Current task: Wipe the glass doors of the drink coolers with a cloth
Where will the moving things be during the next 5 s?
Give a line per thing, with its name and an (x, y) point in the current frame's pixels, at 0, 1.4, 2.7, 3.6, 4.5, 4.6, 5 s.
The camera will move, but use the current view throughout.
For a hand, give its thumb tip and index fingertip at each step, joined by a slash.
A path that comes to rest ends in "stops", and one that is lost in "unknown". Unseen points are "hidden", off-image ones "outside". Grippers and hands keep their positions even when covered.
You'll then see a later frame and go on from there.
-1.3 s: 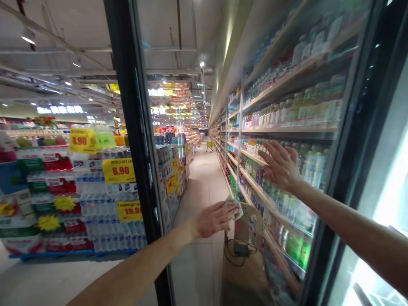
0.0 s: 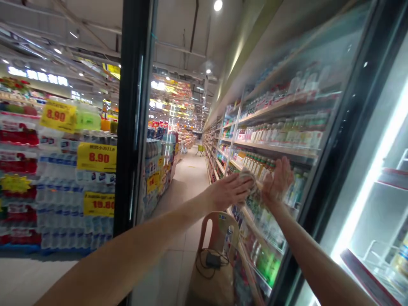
crumpled grey-white cloth: (246, 181) (223, 139) (168, 141) (240, 161) (256, 166) (290, 170) (250, 169)
left hand: (242, 191)/(250, 183) (226, 167)/(232, 154) (183, 164)/(184, 148) (236, 177)/(246, 163) (217, 170)/(225, 149) stops
right hand: (268, 175)/(279, 160) (273, 178)/(280, 161) (269, 176)/(273, 162) (251, 179)/(261, 161) (251, 177)/(254, 162) (278, 175)/(287, 162) (248, 179)/(250, 163)

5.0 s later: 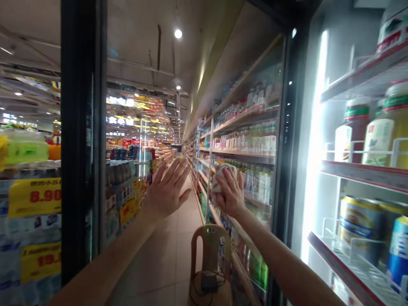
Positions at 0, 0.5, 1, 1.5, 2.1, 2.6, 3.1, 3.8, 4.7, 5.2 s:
crumpled grey-white cloth: (223, 179) (223, 174) (230, 161) (228, 153) (228, 133) (207, 123) (169, 102) (196, 151) (244, 171) (247, 183)
left hand: (190, 188)/(193, 166) (191, 188)/(193, 166) (191, 187)/(192, 167) (180, 181)/(180, 163) (159, 176)/(154, 155) (153, 175)/(142, 154) (143, 177)/(128, 157) (151, 176)/(144, 155) (163, 178)/(153, 157) (166, 189)/(162, 171)
right hand: (223, 189)/(222, 174) (222, 185)/(221, 169) (230, 172)/(229, 158) (230, 162)/(228, 147) (218, 143)/(219, 127) (196, 137)/(194, 119) (159, 124)/(152, 106) (203, 156)/(195, 142) (243, 180)/(243, 166) (243, 196)/(245, 182)

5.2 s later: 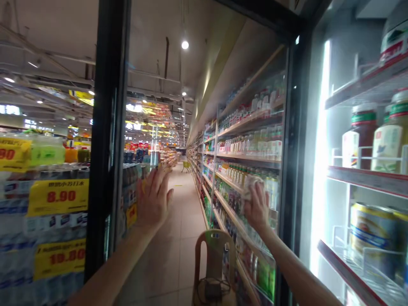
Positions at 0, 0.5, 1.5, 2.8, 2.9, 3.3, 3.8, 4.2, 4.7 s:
crumpled grey-white cloth: (252, 187) (265, 197) (255, 212) (261, 185) (251, 185) (258, 186) (270, 187) (241, 183) (247, 173)
right hand: (247, 201)/(250, 186) (255, 205)/(261, 191) (244, 219)/(250, 205) (246, 194)/(252, 182) (240, 195)/(245, 182) (244, 196)/(250, 182) (258, 191)/(266, 180) (231, 193)/(233, 179) (233, 183)/(236, 168)

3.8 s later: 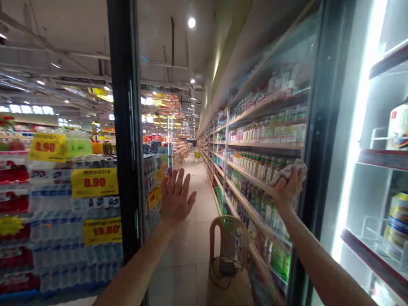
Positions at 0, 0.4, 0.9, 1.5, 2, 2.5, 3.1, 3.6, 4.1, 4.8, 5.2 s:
crumpled grey-white cloth: (290, 173) (257, 169) (264, 158) (231, 164) (254, 166) (261, 168) (245, 163) (235, 163) (265, 145) (254, 162) (286, 155)
right hand: (276, 178)/(285, 166) (246, 179)/(248, 165) (248, 169)/(253, 154) (232, 175)/(230, 160) (249, 178)/(252, 164) (257, 177)/(259, 163) (238, 176)/(239, 162) (226, 176)/(224, 163) (250, 161)/(254, 146) (252, 172)/(251, 158) (276, 160)/(283, 146)

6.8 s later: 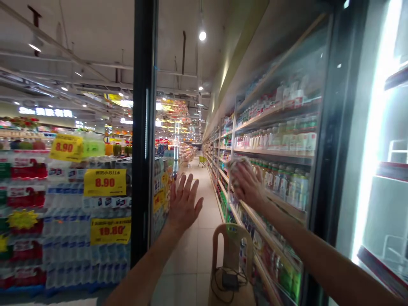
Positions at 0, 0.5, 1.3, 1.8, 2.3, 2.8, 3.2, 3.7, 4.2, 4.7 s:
crumpled grey-white cloth: (238, 171) (251, 155) (218, 178) (217, 198) (206, 245) (174, 251) (203, 246) (222, 233) (218, 179) (225, 177)
left hand: (200, 196)/(198, 180) (200, 197)/(198, 180) (233, 195)/(229, 178) (214, 207)/(216, 198) (198, 250)/(206, 242) (179, 253)/(182, 243) (197, 248)/(205, 241) (217, 241)/(225, 234) (225, 207)/(229, 196) (226, 194)/(230, 181)
right hand: (236, 186)/(231, 174) (241, 173)/(241, 157) (244, 184)/(252, 166) (248, 179)/(252, 164) (247, 180)/(250, 165) (247, 182)/(249, 167) (247, 184)/(248, 167) (253, 186)/(249, 172) (256, 186)/(253, 171) (255, 186)/(252, 171)

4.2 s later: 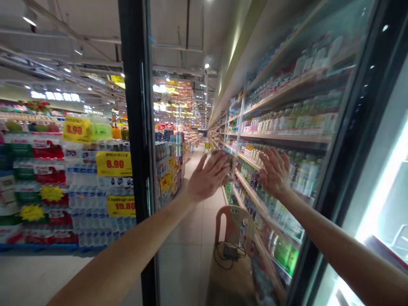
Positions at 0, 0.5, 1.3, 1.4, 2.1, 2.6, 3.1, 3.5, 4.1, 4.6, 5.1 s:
crumpled grey-white cloth: (222, 162) (229, 160) (191, 128) (216, 155) (181, 124) (214, 142) (236, 155) (244, 161) (244, 133) (234, 131) (302, 139)
left hand: (228, 190)/(233, 179) (230, 177)/(235, 164) (207, 147)/(208, 132) (218, 167)/(222, 154) (200, 143)/(200, 128) (223, 160)/(224, 146) (235, 165)/(238, 152) (244, 171)/(247, 158) (251, 159)/(253, 144) (222, 152)/(225, 124) (218, 145)/(219, 123)
right hand: (262, 171)/(260, 155) (261, 170)/(260, 155) (261, 170)/(260, 154) (260, 170)/(260, 154) (261, 170)/(260, 154) (261, 170)/(260, 155) (264, 169)/(267, 152) (264, 169)/(267, 152) (267, 169)/(272, 152) (223, 149)/(228, 126) (286, 147)/(296, 132)

